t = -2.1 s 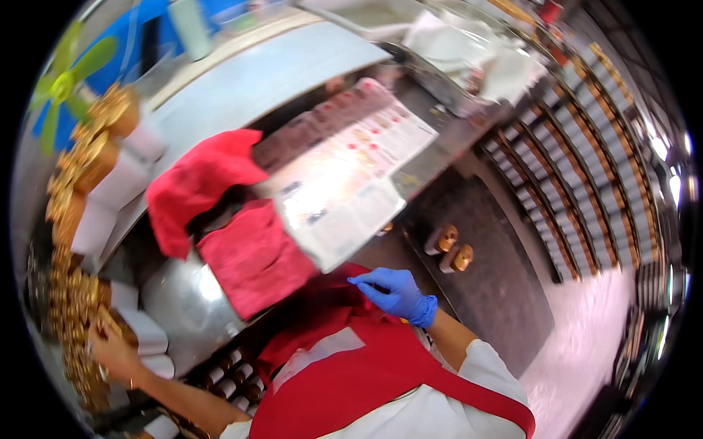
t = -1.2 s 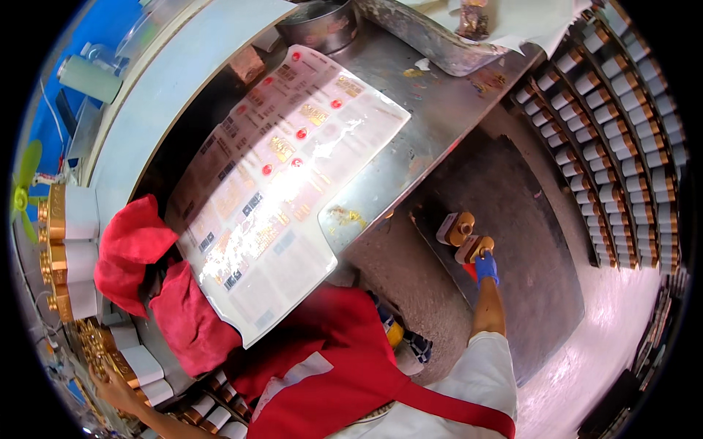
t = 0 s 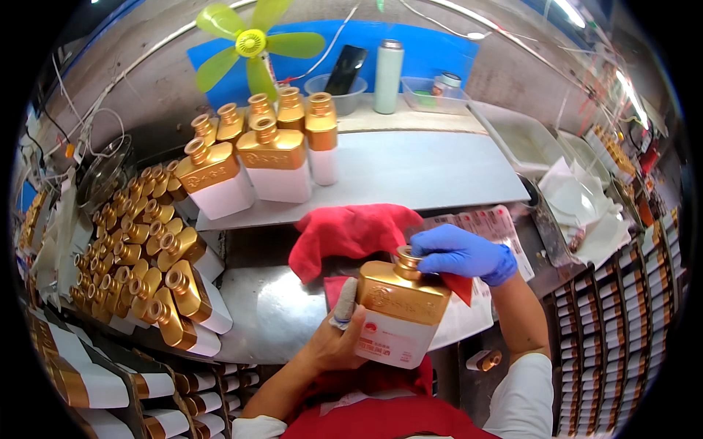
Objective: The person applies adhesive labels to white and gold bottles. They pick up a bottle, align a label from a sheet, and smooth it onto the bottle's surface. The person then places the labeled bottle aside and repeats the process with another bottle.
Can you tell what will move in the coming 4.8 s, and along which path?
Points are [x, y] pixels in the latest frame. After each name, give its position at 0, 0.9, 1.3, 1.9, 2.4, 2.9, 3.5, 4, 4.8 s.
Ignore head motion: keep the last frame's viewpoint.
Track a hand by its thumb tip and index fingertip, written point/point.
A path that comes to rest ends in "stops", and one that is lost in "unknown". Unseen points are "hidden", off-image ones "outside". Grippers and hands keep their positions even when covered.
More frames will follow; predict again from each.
white and gold bottle with red logo: [400, 314] [362, 277] [358, 276] [358, 276] [359, 276] [358, 277] [356, 276] [360, 276] [360, 266]
small red scraper: [459, 286] [529, 295] [525, 303] [525, 300] [523, 301] [532, 299] [534, 301] [534, 302] [426, 264]
left hand: [377, 339]/[365, 305] [355, 325]/[314, 277] [352, 321]/[312, 273] [350, 319]/[313, 269] [352, 335]/[310, 271] [346, 321]/[311, 272] [346, 323]/[309, 273] [350, 323]/[313, 271] [332, 231]/[336, 218]
right hand: [417, 270]/[413, 266] [522, 265]/[516, 266] [531, 278]/[532, 277] [524, 279]/[527, 283] [529, 276]/[531, 278] [531, 274]/[528, 281] [532, 274]/[528, 281] [534, 276]/[531, 281] [380, 236]/[381, 239]

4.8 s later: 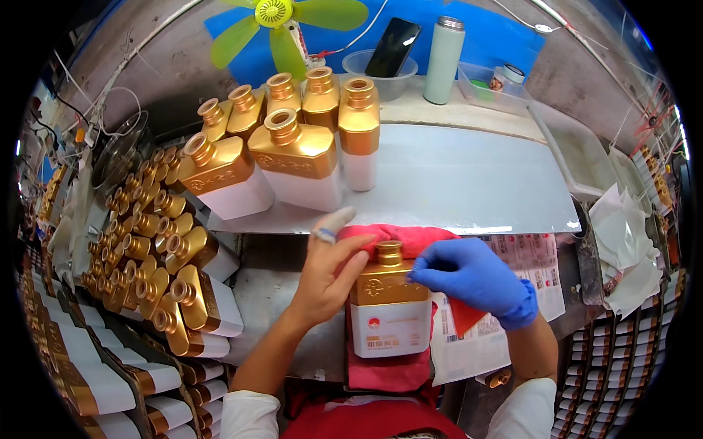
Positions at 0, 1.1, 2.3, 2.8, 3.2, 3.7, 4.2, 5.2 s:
white and gold bottle with red logo: [390, 308] [389, 307] [390, 308] [391, 307] [392, 305] [391, 307] [391, 307] [390, 327]
small red scraper: [465, 316] [448, 300] [448, 281] [450, 273] [461, 266] [460, 269] [450, 274] [461, 327]
left hand: [363, 257]/[371, 240] [380, 261]/[385, 244] [385, 258]/[382, 243] [380, 260]/[381, 246] [382, 256]/[385, 243] [374, 259]/[384, 244] [374, 264]/[379, 249] [381, 286]/[403, 269]
right hand: [420, 275]/[420, 274] [409, 261]/[416, 258] [404, 256]/[422, 246] [407, 251]/[427, 240] [413, 238]/[430, 233] [416, 242]/[426, 236] [412, 247]/[426, 235] [419, 294]/[411, 277]

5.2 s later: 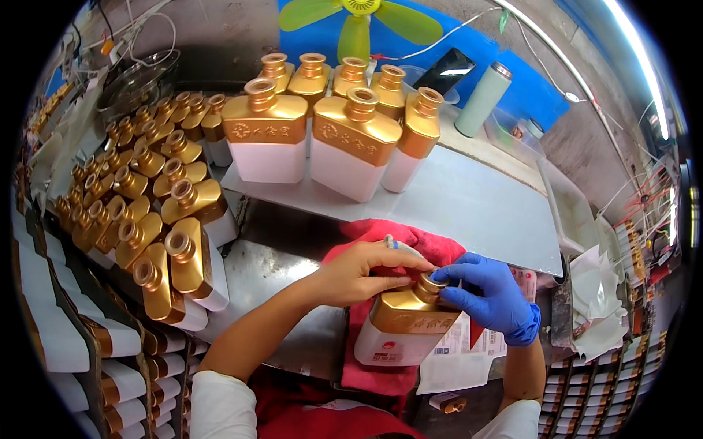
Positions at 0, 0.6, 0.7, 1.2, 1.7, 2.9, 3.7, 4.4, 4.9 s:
white and gold bottle with red logo: [409, 325] [406, 322] [405, 321] [407, 322] [414, 322] [417, 332] [432, 330] [432, 354] [437, 354]
small red scraper: [476, 331] [467, 318] [467, 317] [469, 317] [470, 313] [476, 328] [483, 339] [473, 363] [476, 370]
left hand: [407, 284]/[433, 270] [416, 284]/[437, 267] [419, 284]/[437, 267] [422, 280]/[439, 267] [393, 299]/[407, 264] [393, 326]/[406, 280] [415, 364]/[440, 316] [387, 410]/[385, 349] [412, 292]/[415, 262]
right hand: [441, 296]/[437, 279] [437, 295]/[440, 273] [438, 295]/[440, 272] [443, 298]/[445, 275] [442, 293]/[443, 271] [449, 288]/[429, 274] [451, 297]/[441, 296] [446, 326]/[435, 318] [448, 338]/[442, 332]

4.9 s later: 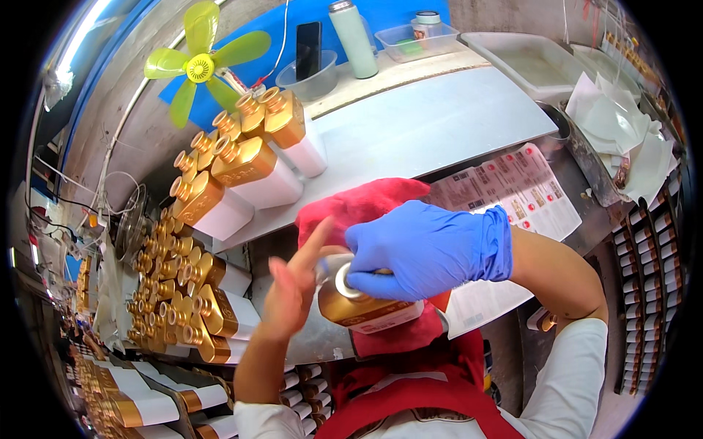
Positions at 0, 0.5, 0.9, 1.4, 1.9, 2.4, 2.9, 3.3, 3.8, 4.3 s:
white and gold bottle with red logo: [371, 301] [362, 300] [365, 289] [369, 284] [366, 272] [365, 270] [364, 271] [365, 274] [424, 316] [554, 355]
small red scraper: [440, 301] [435, 305] [424, 275] [421, 272] [406, 225] [427, 259] [432, 251] [403, 230] [513, 336] [551, 377]
left hand: [265, 262]/[334, 225] [304, 201]/[396, 225] [267, 275]/[280, 226] [386, 313]/[381, 277] [329, 271]/[308, 232] [310, 268]/[306, 234] [304, 275]/[298, 245] [283, 282]/[281, 251] [256, 307]/[261, 274] [275, 281]/[275, 254]
right hand: [363, 281]/[376, 275] [358, 284]/[366, 271] [349, 250]/[357, 241] [348, 252]/[361, 249] [346, 197]/[340, 207] [388, 217]/[385, 219] [394, 215]/[381, 209] [339, 221]/[344, 222] [447, 348]/[471, 334] [562, 352]/[562, 355]

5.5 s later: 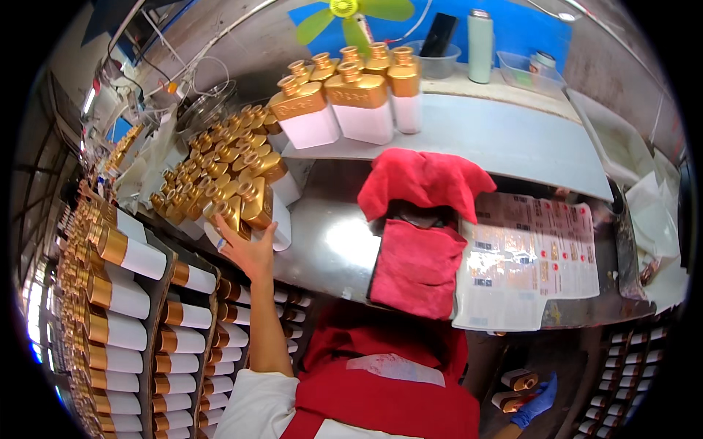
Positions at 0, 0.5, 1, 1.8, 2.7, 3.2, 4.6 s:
white and gold bottle: [233, 224] [226, 257] [409, 239] [414, 238] [418, 233] [414, 225] [418, 233]
small red scraper: hidden [522, 358] [483, 339] [497, 370] [509, 389] [495, 344] [449, 306]
clear printed label with barcode: hidden hidden [478, 280] [519, 315] [530, 344] [470, 282] [416, 248]
left hand: [272, 223]/[223, 211] [223, 268]/[192, 263] [401, 233]/[387, 197] [393, 224]/[389, 203] [402, 231]/[392, 197] [394, 236]/[388, 207] [406, 259]/[382, 204]
right hand: [549, 384]/[555, 374] [542, 311]/[537, 303] [492, 298]/[495, 278] [519, 345]/[518, 321] [539, 359]/[541, 359] [489, 301]/[494, 293] [448, 261]/[456, 245]

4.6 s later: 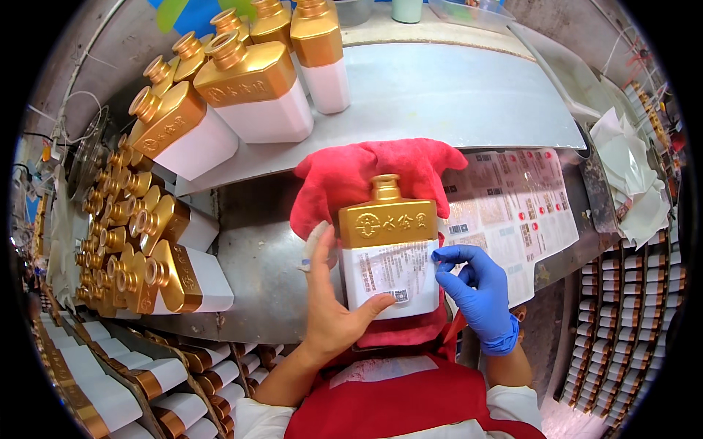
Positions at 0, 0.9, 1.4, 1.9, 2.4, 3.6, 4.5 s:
small red scraper: [454, 333] hidden hidden [437, 311] [459, 308] hidden hidden
left hand: [384, 292]/[329, 230] [385, 294]/[336, 225] [393, 294]/[336, 226] [369, 263]/[332, 214] [356, 276]/[331, 222] [381, 286]/[337, 231] [373, 270]/[343, 226]
right hand: [436, 280]/[440, 254] [413, 285]/[443, 224] [409, 294]/[434, 240] [407, 265]/[424, 228] [440, 265]/[438, 230] [414, 279]/[427, 239] [409, 279]/[427, 239]

